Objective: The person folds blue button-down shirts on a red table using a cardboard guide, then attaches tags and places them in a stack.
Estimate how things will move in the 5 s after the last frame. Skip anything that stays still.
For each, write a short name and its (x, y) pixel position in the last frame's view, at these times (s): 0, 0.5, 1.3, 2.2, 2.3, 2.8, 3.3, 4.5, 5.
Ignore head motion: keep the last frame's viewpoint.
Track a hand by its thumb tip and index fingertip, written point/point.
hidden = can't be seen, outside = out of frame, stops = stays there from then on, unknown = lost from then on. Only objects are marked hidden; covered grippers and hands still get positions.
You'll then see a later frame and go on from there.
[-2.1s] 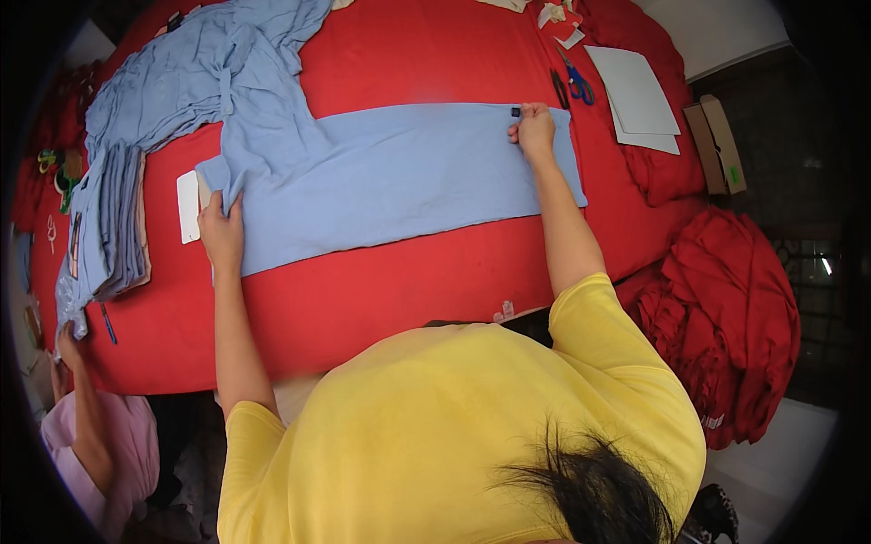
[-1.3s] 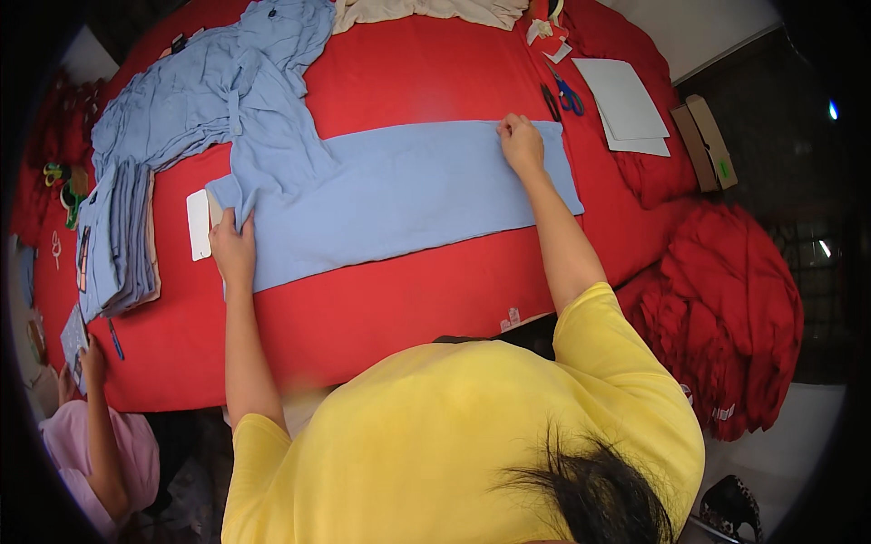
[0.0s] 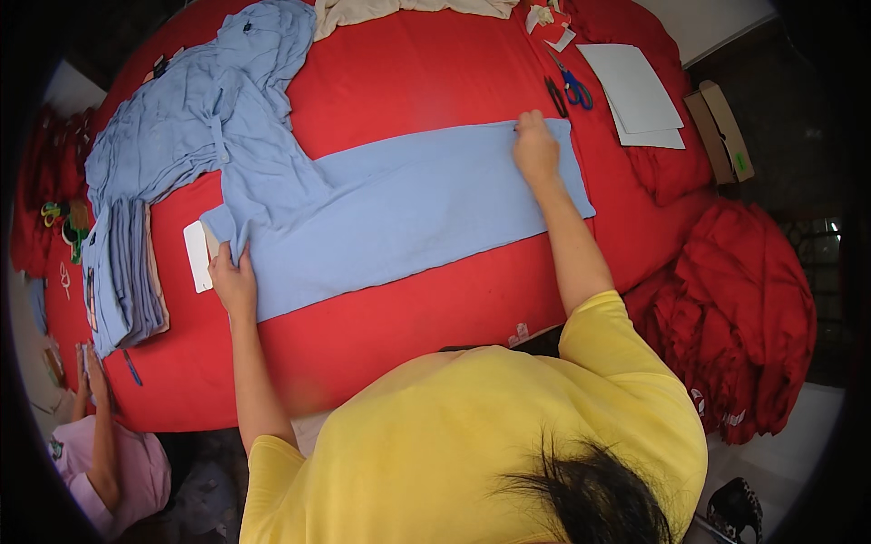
light blue button-down shirt with hang tag: (392, 208) (401, 207) (348, 219) (354, 217) (360, 210) (367, 217) (390, 214) (394, 211) (408, 207)
left hand: (243, 247)/(232, 243) (242, 240)/(233, 242) (248, 244)/(236, 243) (253, 238)/(243, 228) (254, 245)/(248, 229) (237, 267)/(249, 251) (334, 211)/(316, 184) (436, 239)/(425, 185) (446, 230)/(431, 182)
right hand: (524, 126)/(525, 126) (576, 178)/(582, 179) (360, 134)/(368, 128) (449, 194)/(433, 197) (461, 196)/(445, 199) (480, 195)/(478, 202) (460, 229)/(444, 227) (436, 209)/(438, 203) (587, 233)/(602, 231)

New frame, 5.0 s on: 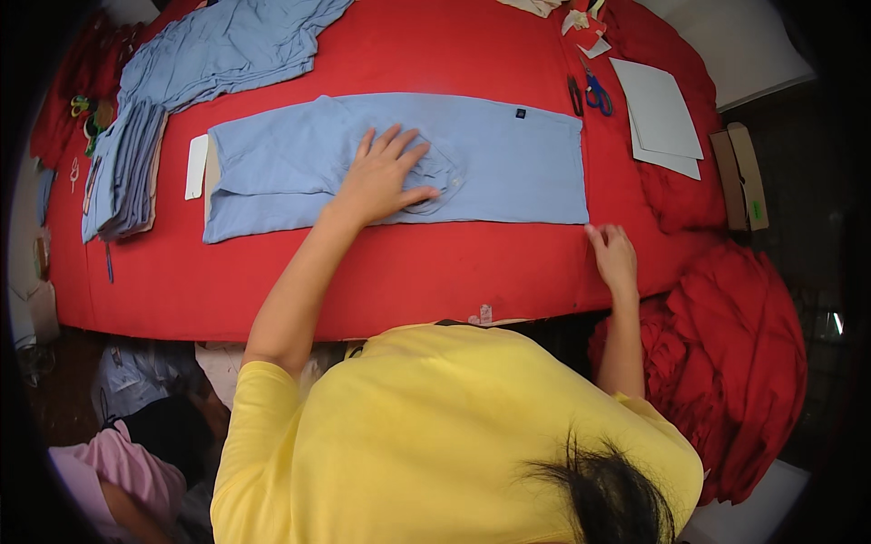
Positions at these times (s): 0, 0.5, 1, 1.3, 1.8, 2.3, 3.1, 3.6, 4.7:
light blue button-down shirt with hang tag: (397, 160) (375, 161) (340, 162) (341, 166) (343, 165) (340, 165) (295, 158) (275, 167) (379, 155)
left hand: (429, 192)/(426, 142) (453, 167)/(444, 132) (388, 159)/(371, 115) (422, 156)/(432, 138) (436, 174)/(440, 144) (441, 182)/(440, 156) (280, 128)/(274, 128) (218, 180)/(209, 185) (326, 215)/(315, 208)
right hand: (578, 234)/(595, 239) (536, 160)/(544, 143) (497, 146)/(494, 131) (491, 167)/(487, 152) (491, 173)/(499, 180) (479, 165)/(493, 144) (440, 165)/(439, 114) (398, 184)/(385, 173) (342, 109)/(354, 78)

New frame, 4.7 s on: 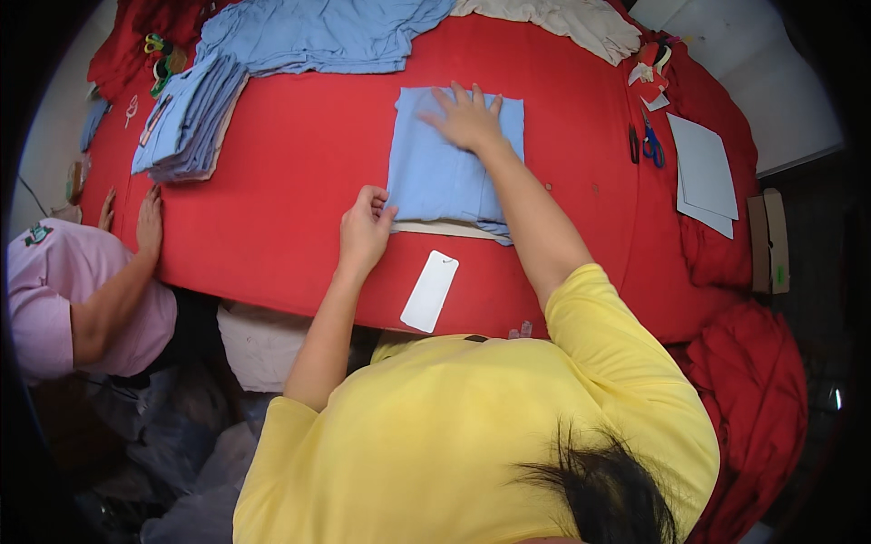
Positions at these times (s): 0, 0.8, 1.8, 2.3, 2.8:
light blue button-down shirt with hang tag: (455, 160) (457, 162) (458, 166) (432, 188) (363, 210)
left hand: (394, 204)/(384, 196) (393, 209)/(391, 203) (407, 216)/(383, 205) (353, 204)/(363, 178) (290, 138)/(285, 135)
right hand: (427, 110)/(441, 85) (511, 212)/(515, 211) (505, 213)/(534, 212) (536, 206)/(531, 194) (434, 133)/(431, 117)

